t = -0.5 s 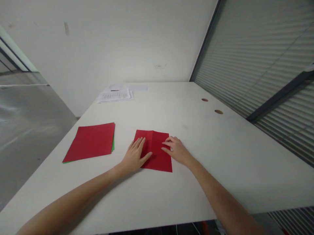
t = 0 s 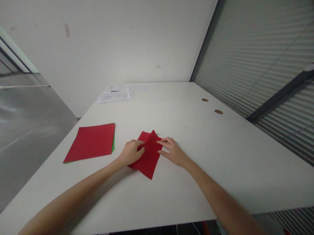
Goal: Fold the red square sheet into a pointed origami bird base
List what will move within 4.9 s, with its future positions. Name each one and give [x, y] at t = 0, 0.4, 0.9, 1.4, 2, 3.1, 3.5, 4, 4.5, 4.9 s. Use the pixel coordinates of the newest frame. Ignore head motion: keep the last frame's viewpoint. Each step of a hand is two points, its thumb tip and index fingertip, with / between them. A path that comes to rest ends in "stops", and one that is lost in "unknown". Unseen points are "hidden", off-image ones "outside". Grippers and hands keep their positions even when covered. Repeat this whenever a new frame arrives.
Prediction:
red origami paper sheet: [149, 153] [153, 142] [156, 148] [156, 145] stops
left hand: [142, 147]/[146, 145] [146, 139]/[145, 138] [151, 146]/[149, 141] [145, 143]/[139, 132] [153, 160]/[155, 153] [154, 167]/[155, 158] [152, 165]/[155, 160] [153, 164]/[156, 157] [154, 164]/[159, 156] [154, 164]/[159, 157]
right hand: [158, 152]/[155, 143] [170, 143]/[157, 136] [162, 146]/[159, 143] [162, 146]/[160, 138] [159, 159]/[156, 147] [166, 151]/[164, 152] [162, 143]/[162, 142] stops

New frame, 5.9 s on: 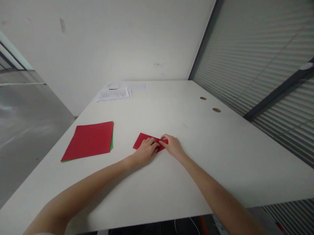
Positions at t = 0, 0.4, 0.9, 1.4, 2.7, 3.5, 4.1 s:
right hand: [160, 140]/[161, 140] [160, 140]/[162, 139] [166, 141]/[168, 139] [169, 143]/[169, 141] [178, 136]/[176, 135] [157, 164]/[158, 151] [165, 150]/[166, 145]

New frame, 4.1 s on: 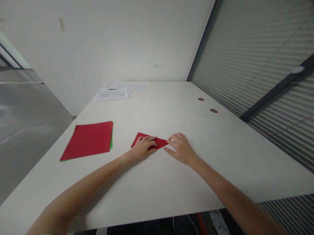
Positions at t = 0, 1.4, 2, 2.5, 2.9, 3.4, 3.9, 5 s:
red origami paper sheet: [155, 142] [157, 135] [159, 151] [157, 145] [156, 145] stops
left hand: [157, 149]/[157, 147] [153, 132]/[156, 128] [148, 150]/[154, 150] [155, 157]/[154, 152] [154, 155]/[152, 155] [151, 157]/[151, 157] [150, 158]/[151, 158] [148, 159]/[152, 157]
right hand: [163, 149]/[165, 145] [168, 131]/[175, 119] [162, 143]/[159, 140] [166, 159]/[159, 157] [165, 149]/[164, 150] [160, 140]/[162, 142] stops

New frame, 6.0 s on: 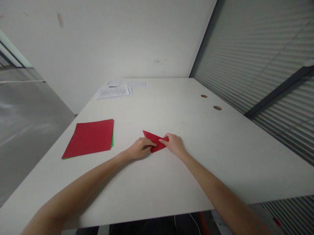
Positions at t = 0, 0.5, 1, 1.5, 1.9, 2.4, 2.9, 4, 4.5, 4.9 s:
red origami paper sheet: [156, 142] [157, 143] [159, 143] [159, 143] [161, 143] stops
left hand: [151, 147]/[158, 147] [156, 149]/[155, 150] [156, 150]/[160, 147] [161, 150]/[158, 146] stops
right hand: [159, 138]/[164, 140] [160, 138]/[164, 140] [159, 138]/[164, 140] [160, 138]/[164, 140] [165, 137]/[170, 141] [175, 140]/[179, 142] [156, 160]/[157, 148] [171, 153]/[174, 144] [169, 156]/[170, 146] [163, 159]/[161, 149]

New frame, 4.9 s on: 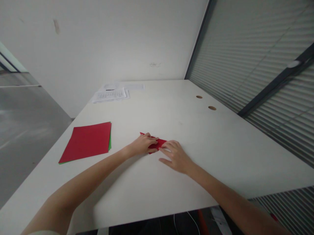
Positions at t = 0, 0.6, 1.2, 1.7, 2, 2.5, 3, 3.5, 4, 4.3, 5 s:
red origami paper sheet: [159, 144] [159, 144] [156, 143] [154, 147] [153, 142] [153, 141] [155, 140] [154, 140] [157, 134] [160, 124] [161, 123]
left hand: [157, 150]/[157, 147] [157, 152]/[158, 144] [157, 151]/[154, 131] [151, 144]/[151, 136] [151, 143]/[150, 138] [151, 140]/[149, 134] [155, 140]/[151, 137] [157, 141]/[155, 140] [155, 138]/[153, 136] [143, 125]/[140, 127] [143, 128]/[141, 125]
right hand: [160, 159]/[158, 150] [168, 147]/[168, 145] [169, 152]/[166, 145] [160, 143]/[158, 142] [163, 139]/[162, 142] [164, 136]/[166, 133] [158, 140]/[154, 135] [157, 144]/[155, 135] [163, 136]/[165, 135] [179, 124]/[181, 125] [179, 125]/[180, 122]

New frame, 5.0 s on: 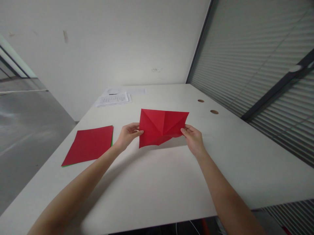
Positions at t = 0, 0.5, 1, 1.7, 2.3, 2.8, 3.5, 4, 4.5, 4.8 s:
red origami paper sheet: [162, 127] [160, 129] [160, 128] [161, 132] [159, 141] [159, 141] [159, 139] stops
left hand: [144, 132]/[143, 129] [142, 131]/[140, 130] [141, 131]/[141, 134] [145, 130]/[142, 122] [154, 140]/[155, 135] [156, 150]/[160, 142] [153, 141]/[153, 138] [150, 131]/[154, 133] [156, 149]/[155, 126] [159, 150]/[157, 128]
right hand: [180, 129]/[181, 126] [182, 130]/[181, 132] [181, 130]/[180, 131] [178, 130]/[178, 130] [170, 134]/[171, 132] [170, 134]/[171, 133] [165, 138]/[165, 135] [168, 136]/[167, 133] [170, 134]/[168, 131] [165, 137]/[172, 125]

